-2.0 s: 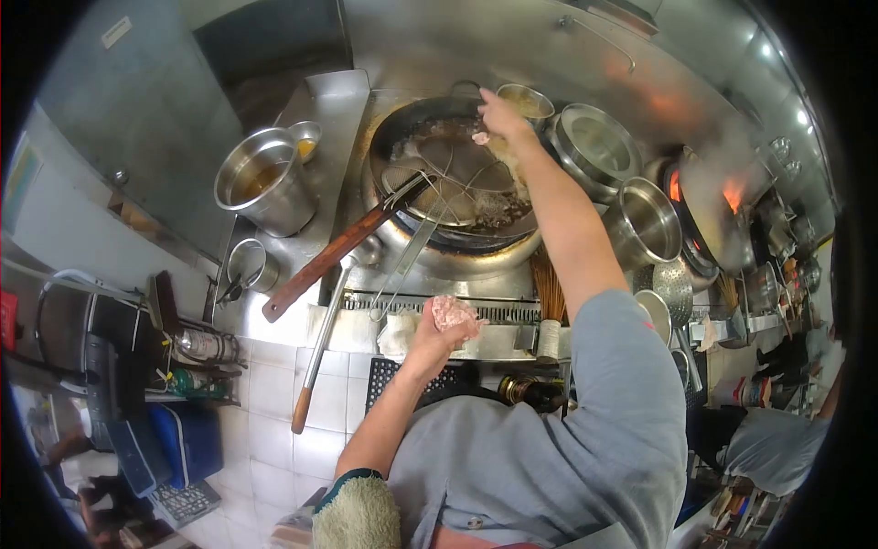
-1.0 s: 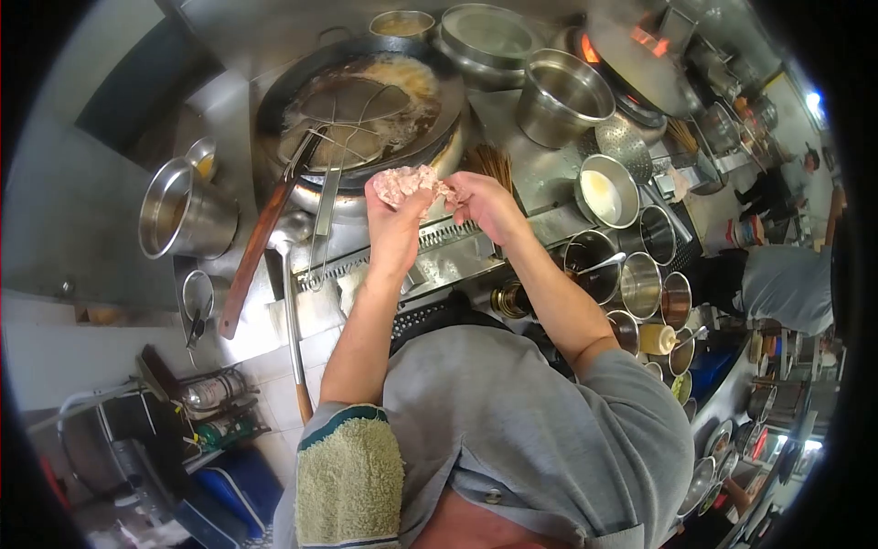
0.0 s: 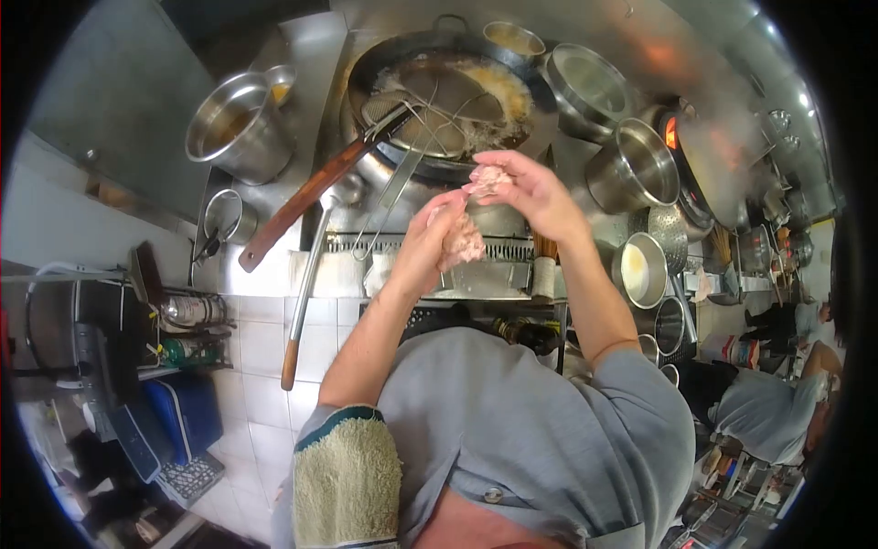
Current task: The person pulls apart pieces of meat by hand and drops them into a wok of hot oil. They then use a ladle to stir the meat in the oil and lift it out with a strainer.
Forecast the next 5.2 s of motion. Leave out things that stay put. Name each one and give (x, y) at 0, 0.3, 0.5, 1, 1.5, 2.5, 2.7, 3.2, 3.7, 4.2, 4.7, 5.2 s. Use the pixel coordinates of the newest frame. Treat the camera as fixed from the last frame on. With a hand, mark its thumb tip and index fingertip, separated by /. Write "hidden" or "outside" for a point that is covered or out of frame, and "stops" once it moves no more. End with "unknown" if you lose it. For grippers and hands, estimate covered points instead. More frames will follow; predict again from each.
clump of raw pink meat: (466, 231) (478, 230) (492, 233) (460, 206) (450, 246) (506, 258) (508, 244) (515, 225) (495, 236) (463, 250) (506, 228) (529, 225)
left hand: (456, 202)/(468, 196) (488, 209)/(494, 212) (506, 217)/(509, 218) (483, 204)/(476, 197) (467, 238)/(461, 233) (523, 241)/(525, 233) (522, 241)/(524, 223) (521, 218)/(528, 212) (509, 227)/(508, 220) (455, 233)/(474, 226) (503, 203)/(512, 195) (511, 221)/(531, 202)
right hand: (499, 180)/(481, 157) (508, 219)/(498, 201) (522, 218)/(518, 206) (575, 183)/(567, 178) (464, 55)/(454, 47) (535, 235)/(531, 229) (539, 220)/(533, 213) (557, 194)/(547, 196) (591, 167)/(579, 163) (458, 49)/(444, 26) (523, 216)/(510, 192) (559, 209)/(553, 196)

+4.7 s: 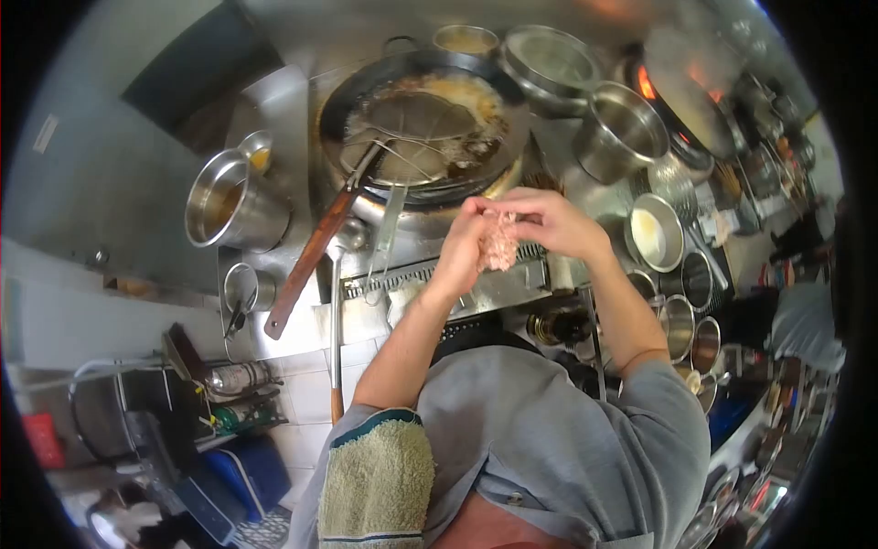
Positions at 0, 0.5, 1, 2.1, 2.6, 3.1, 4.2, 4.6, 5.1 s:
clump of raw pink meat: (498, 242) (520, 232) (503, 230) (483, 255) (501, 248) (497, 230) (479, 258) (492, 255) (482, 255)
left hand: (490, 217)/(497, 207) (501, 234)/(517, 208) (500, 227)/(493, 210) (467, 232)/(483, 229) (505, 235)/(511, 221) (497, 218)/(499, 217) (469, 238)/(482, 238) (495, 238)/(502, 235) (485, 228)/(480, 235)
right hand: (510, 226)/(492, 206) (545, 208)/(536, 196) (534, 214)/(535, 205) (519, 167)/(501, 150) (533, 203)/(522, 193) (515, 214)/(501, 195) (483, 131)/(479, 128) (514, 201)/(502, 176) (510, 143)/(505, 139)

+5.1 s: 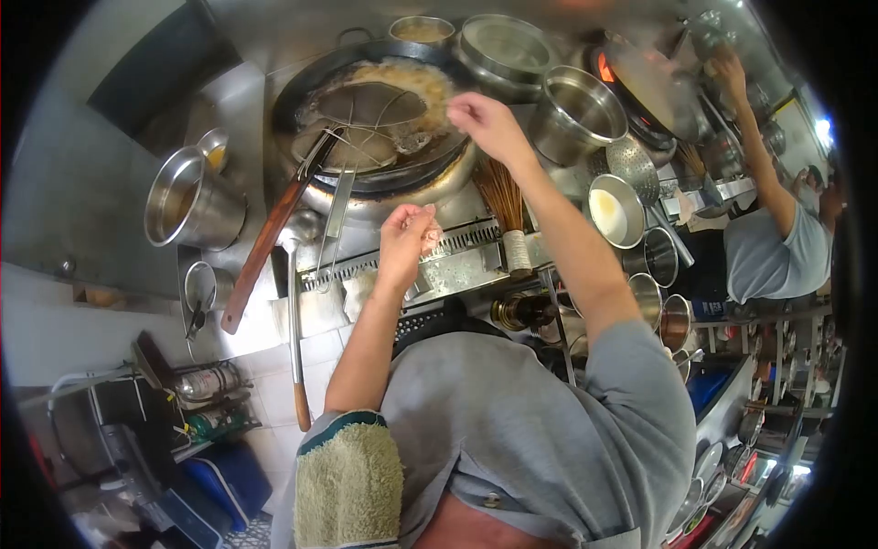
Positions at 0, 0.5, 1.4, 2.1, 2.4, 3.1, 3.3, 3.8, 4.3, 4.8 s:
clump of raw pink meat: (431, 236) (429, 218) (443, 214) (428, 203) (427, 205) (441, 205) (447, 210) (438, 226) (420, 230) (426, 227)
left hand: (432, 208)/(428, 215) (420, 206)/(426, 193) (439, 201)/(439, 199) (439, 203)/(423, 191) (446, 210)/(429, 192) (459, 212)/(458, 210) (463, 214)/(460, 214) (453, 231)/(452, 224) (439, 232)/(434, 233) (419, 224)/(431, 223)
right hand: (456, 123)/(451, 119) (462, 190)/(451, 171) (466, 209)/(452, 156) (469, 199)/(459, 187) (459, 206)/(453, 196) (467, 206)/(463, 204) (475, 188)/(470, 187) (516, 170)/(508, 166) (458, 43)/(453, 58) (430, 34)/(419, 23)

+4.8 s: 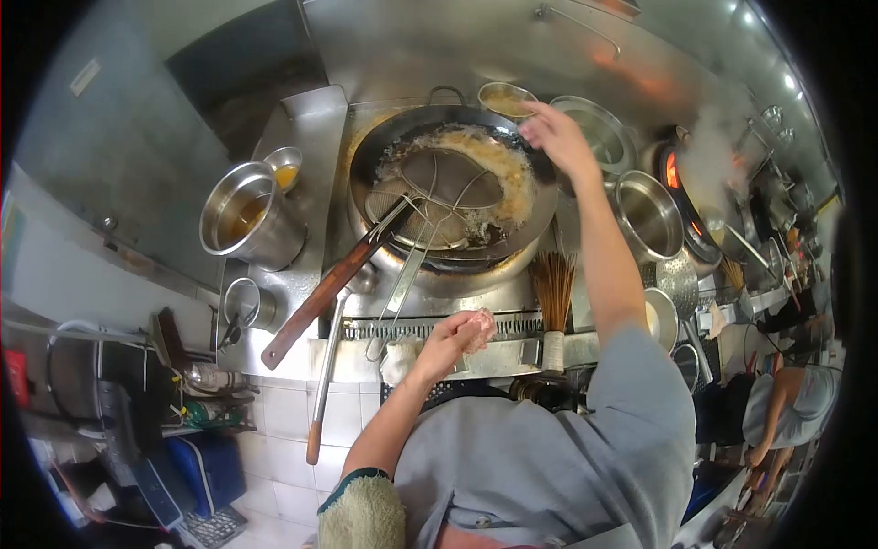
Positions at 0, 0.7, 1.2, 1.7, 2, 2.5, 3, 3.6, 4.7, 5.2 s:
clump of raw pink meat: (483, 324) (511, 316) (519, 306) (517, 309) (515, 319) (504, 328) (486, 338) (515, 323) (526, 335) (522, 308)
left hand: (478, 320)/(488, 321) (514, 308)/(519, 297) (523, 312)/(523, 310) (516, 310)/(520, 303) (516, 312)/(521, 302) (504, 327)/(508, 321) (476, 330)/(489, 330) (514, 325)/(524, 321) (531, 320)/(534, 321) (521, 300)/(523, 296)
right hand: (530, 130)/(520, 114) (561, 301)/(557, 296) (533, 302)/(527, 302) (533, 306)/(527, 301) (554, 300)/(547, 302) (593, 235)/(577, 237) (472, 134)/(471, 132) (607, 273)/(589, 262) (542, 322)/(539, 316) (566, 321)/(564, 312)

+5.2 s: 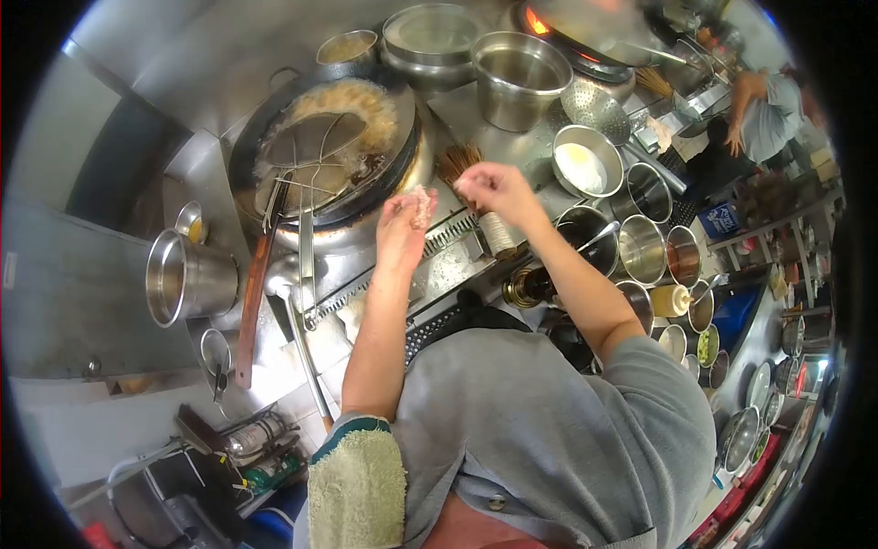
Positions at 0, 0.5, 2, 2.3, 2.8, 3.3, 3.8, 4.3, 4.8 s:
clump of raw pink meat: (420, 207) (428, 224) (418, 217) (413, 239) (399, 247) (458, 210) (427, 231) (404, 257) (402, 237)
left hand: (414, 200)/(414, 196) (430, 227)/(428, 214) (419, 219)/(419, 212) (412, 240)/(412, 235) (404, 252)/(399, 241) (457, 204)/(455, 202) (437, 232)/(436, 223) (416, 261)/(412, 251) (404, 238)/(404, 230)
right hand: (464, 193)/(457, 187) (477, 182)/(468, 182) (459, 180)/(450, 180) (427, 100)/(430, 123) (309, 79)/(290, 68) (476, 215)/(465, 201) (498, 152)/(480, 156) (271, 114)/(278, 112) (354, 115)/(334, 102)

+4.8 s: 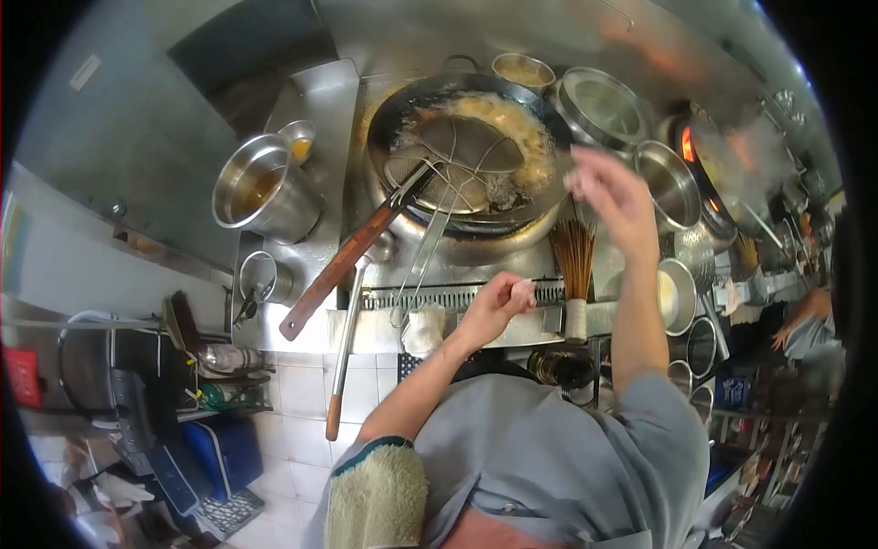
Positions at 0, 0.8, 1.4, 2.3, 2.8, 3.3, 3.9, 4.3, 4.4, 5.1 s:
clump of raw pink meat: (525, 291) (554, 280) (500, 306) (573, 237) (459, 91) hidden hidden hidden hidden hidden
long steel ladle with wooden grip: (348, 327) (348, 327) (348, 327) (348, 327) (348, 327) (348, 306) (332, 341) (334, 390) (353, 399) (575, 190)
left hand: (528, 294)/(529, 286) (546, 282)/(551, 273) (510, 309)/(512, 301) (547, 298)/(548, 280) (392, 385)/(391, 380) (348, 311)/(346, 311) (342, 319)/(337, 319) (338, 393)/(332, 392) (356, 403)/(351, 400) (607, 156)/(590, 160)
right hand: (577, 180)/(565, 154) (581, 269)/(571, 258) (465, 101)/(454, 94) (572, 241)/(570, 236) (465, 85)/(458, 70) (594, 308)/(597, 283) (585, 370)/(586, 347) (567, 346)/(565, 323) (579, 339)/(579, 316) (624, 271)/(620, 260)

